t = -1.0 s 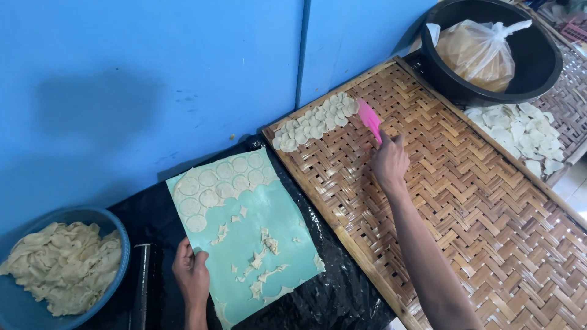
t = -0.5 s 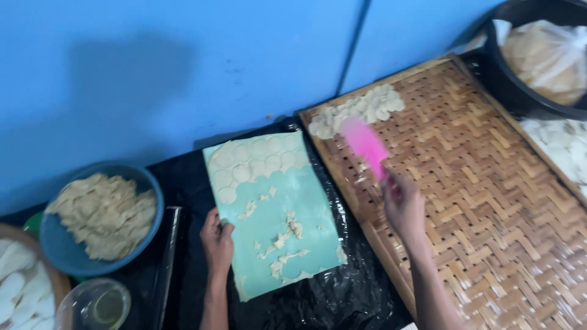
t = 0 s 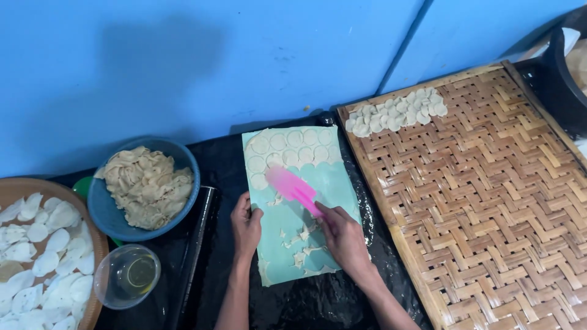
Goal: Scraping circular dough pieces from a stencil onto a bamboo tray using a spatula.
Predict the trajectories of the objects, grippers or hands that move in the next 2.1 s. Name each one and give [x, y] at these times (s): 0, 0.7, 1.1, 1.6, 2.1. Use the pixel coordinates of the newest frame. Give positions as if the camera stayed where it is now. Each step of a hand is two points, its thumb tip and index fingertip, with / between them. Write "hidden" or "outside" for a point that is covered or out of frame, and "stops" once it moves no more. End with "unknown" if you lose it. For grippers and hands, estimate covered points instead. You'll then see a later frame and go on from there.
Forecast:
pink spatula: [297, 190] [292, 189] [288, 195] [318, 187] [446, 150]
round dough piece: [260, 182] [260, 182] [260, 183] [289, 167] [433, 123]
right hand: [319, 221]/[315, 204] [315, 217]/[312, 200] [314, 221]/[308, 208] [341, 222]/[333, 210] [450, 181]/[453, 170]

